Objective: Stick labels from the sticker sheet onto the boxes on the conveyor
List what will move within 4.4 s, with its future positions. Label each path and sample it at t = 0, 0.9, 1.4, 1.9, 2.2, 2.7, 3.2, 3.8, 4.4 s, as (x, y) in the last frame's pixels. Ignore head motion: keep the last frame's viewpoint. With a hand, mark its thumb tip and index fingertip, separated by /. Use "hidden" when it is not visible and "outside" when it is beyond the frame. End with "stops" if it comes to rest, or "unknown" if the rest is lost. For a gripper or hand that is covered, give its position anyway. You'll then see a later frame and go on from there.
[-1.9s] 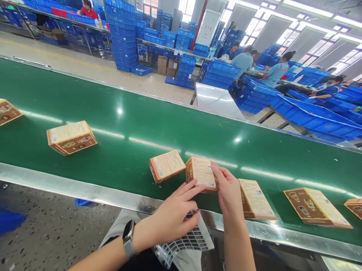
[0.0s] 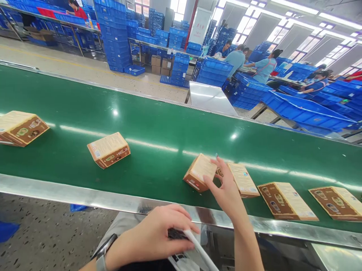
sheet of holographic stickers: (193, 250) (199, 232) (202, 224) (169, 238) (169, 239) (164, 245) (152, 240) (164, 240) (179, 244)
brown and cream box: (201, 172) (198, 178) (310, 204) stops
brown and cream box: (109, 150) (109, 150) (109, 150) (109, 150) (109, 150) (109, 150) (109, 150) (184, 181) (194, 181)
left hand: (191, 242)/(192, 247) (198, 223)/(195, 226) (196, 215)/(196, 220) (162, 194)/(165, 179) (182, 213)/(180, 219) (179, 214)/(174, 223) (163, 213)/(161, 217) (170, 236)/(167, 238) (187, 239)/(183, 240)
right hand: (205, 175)/(215, 158) (209, 173)/(208, 177) (236, 176)/(240, 178) (191, 211)/(191, 196) (183, 219)/(179, 219) (189, 216)/(184, 211) (198, 179)/(202, 174) (196, 165)/(194, 161) (207, 176)/(206, 178)

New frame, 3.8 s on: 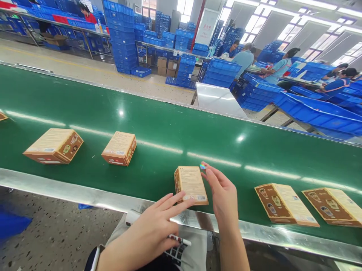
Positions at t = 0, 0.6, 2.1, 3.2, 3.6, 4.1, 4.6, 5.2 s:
sheet of holographic stickers: (170, 245) (185, 249) (172, 248) (173, 253) (174, 251) (177, 245) (207, 236) (213, 236)
brown and cream box: (191, 184) (203, 186) outside stops
brown and cream box: (119, 148) (119, 148) (119, 148) (119, 148) (119, 148) (119, 148) (224, 166) (233, 167)
left hand: (176, 240)/(172, 242) (193, 245)/(190, 246) (181, 227)/(176, 233) (184, 229)/(179, 235) (185, 224)/(178, 231) (190, 219)/(182, 225) (224, 216)/(217, 217) (231, 210)/(227, 212)
right hand: (203, 169)/(200, 164) (215, 180)/(213, 182) (197, 224)/(190, 214) (189, 223)/(188, 233) (206, 221)/(198, 218) (211, 218)/(201, 219) (240, 162)/(234, 164) (241, 162)/(239, 165)

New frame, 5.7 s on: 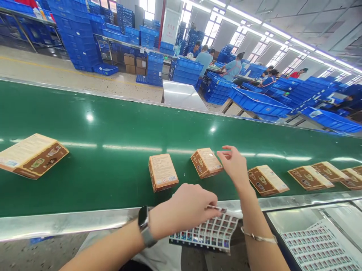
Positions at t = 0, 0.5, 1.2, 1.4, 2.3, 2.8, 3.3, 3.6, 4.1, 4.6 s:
sheet of holographic stickers: (206, 228) (179, 243) (175, 232) (177, 232) (191, 226) (193, 237) (158, 241) (152, 243) (155, 224) (157, 233)
brown and cream box: (206, 163) (206, 163) (206, 163) (206, 163) (206, 163) (245, 162) (283, 168) stops
brown and cream box: (163, 172) (163, 172) (189, 169) (193, 170) (214, 169) (231, 175) stops
brown and cream box: (34, 156) (34, 156) (34, 156) (34, 156) (34, 156) (34, 156) (34, 156) (34, 156) (34, 156) (162, 170)
left hand: (217, 212)/(210, 211) (195, 208)/(188, 212) (193, 214)/(186, 214) (198, 214)/(192, 213) (209, 211)/(204, 209) (191, 229)/(186, 230) (164, 210)/(165, 218) (159, 215)/(165, 211) (156, 203)/(156, 207) (160, 221)/(157, 220)
right hand: (217, 150)/(220, 150) (201, 200)/(196, 205) (197, 160)/(196, 161) (200, 160)/(200, 162) (247, 146)/(244, 149) (255, 147)/(254, 148) (172, 201)/(168, 199) (172, 200)/(164, 205) (180, 180)/(176, 183) (170, 162)/(168, 145)

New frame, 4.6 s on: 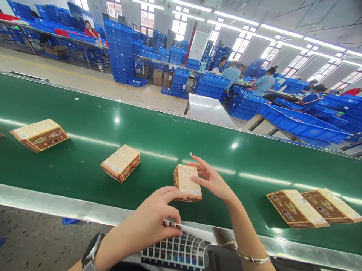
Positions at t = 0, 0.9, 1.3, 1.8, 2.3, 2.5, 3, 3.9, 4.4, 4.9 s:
sheet of holographic stickers: (175, 248) (182, 258) (192, 256) (194, 253) (184, 248) (179, 241) (188, 250) (187, 260) (198, 252) (185, 248)
brown and cream box: (188, 182) (206, 184) (216, 185) (298, 217) stops
brown and cream box: (120, 163) (120, 163) (120, 163) (120, 163) (120, 163) (120, 163) (178, 187) (196, 191) (209, 196) (236, 207)
left hand: (179, 236)/(177, 234) (198, 245)/(196, 243) (208, 243)/(204, 240) (195, 227)/(191, 227) (189, 217)/(184, 225) (183, 213)/(181, 219) (183, 230)/(181, 234) (192, 241)/(188, 248) (203, 236)/(201, 239) (184, 222)/(181, 232)
right hand: (193, 175)/(191, 157) (214, 178)/(213, 181) (226, 174)/(233, 178) (208, 223)/(214, 238) (204, 217)/(195, 222) (201, 197)/(200, 194) (183, 185)/(182, 161) (206, 184)/(210, 187) (222, 187)/(224, 185) (197, 222)/(188, 213)

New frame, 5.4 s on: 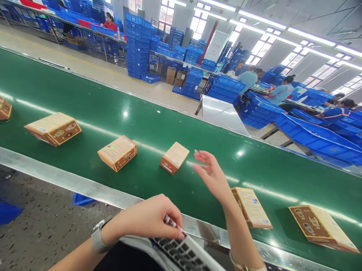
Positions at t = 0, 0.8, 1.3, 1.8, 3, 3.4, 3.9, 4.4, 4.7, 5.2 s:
sheet of holographic stickers: (184, 252) (173, 245) (185, 250) (201, 249) (182, 261) (173, 257) (146, 252) (142, 251) (143, 250) (158, 253)
brown and cream box: (174, 157) (186, 180) (195, 185) (207, 190) (261, 217) stops
brown and cream box: (118, 153) (118, 153) (118, 153) (118, 153) (118, 153) (193, 180) (247, 207) stops
brown and cream box: (54, 129) (54, 129) (54, 129) (54, 129) (54, 129) (54, 129) (140, 159) (145, 172) (151, 175) (163, 180)
left hand: (182, 238)/(183, 241) (172, 225)/(172, 236) (187, 231)/(184, 242) (197, 229)/(197, 236) (181, 242)/(182, 248) (181, 248)/(181, 256) (152, 268)/outside (143, 226)/(142, 237) (148, 218)/(148, 230) (166, 227)/(164, 235)
right hand: (194, 166)/(196, 156) (198, 174)/(195, 177) (204, 178)/(206, 182) (218, 185)/(220, 181) (213, 179)/(215, 170) (203, 177)/(218, 164) (140, 168)/(158, 138) (158, 165)/(160, 152) (170, 168)/(168, 168) (178, 173)/(178, 180)

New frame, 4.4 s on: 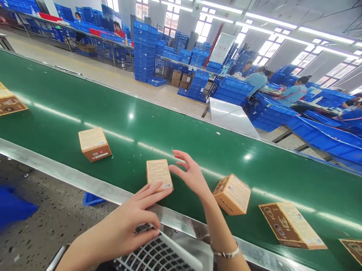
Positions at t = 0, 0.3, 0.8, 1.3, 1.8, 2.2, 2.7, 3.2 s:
sheet of holographic stickers: (156, 254) (155, 254) (170, 258) (167, 247) (182, 254) (182, 251) (178, 233) (180, 232)
brown and cream box: (159, 175) (166, 178) (177, 184) (188, 188) (239, 211) stops
brown and cream box: (94, 145) (94, 145) (94, 145) (94, 145) (94, 145) (94, 145) (94, 145) (161, 171)
left hand: (155, 229)/(155, 240) (159, 220)/(160, 233) (178, 231)/(175, 239) (189, 239)/(185, 242) (181, 221)/(183, 225) (177, 218)/(173, 230) (168, 205)/(167, 214) (174, 203)/(172, 209)
right hand: (170, 168)/(171, 154) (182, 170)/(178, 171) (189, 177)/(188, 183) (196, 176)/(206, 179) (194, 227)/(190, 211) (190, 219)/(185, 212) (189, 183)/(188, 187) (171, 160)/(173, 163)

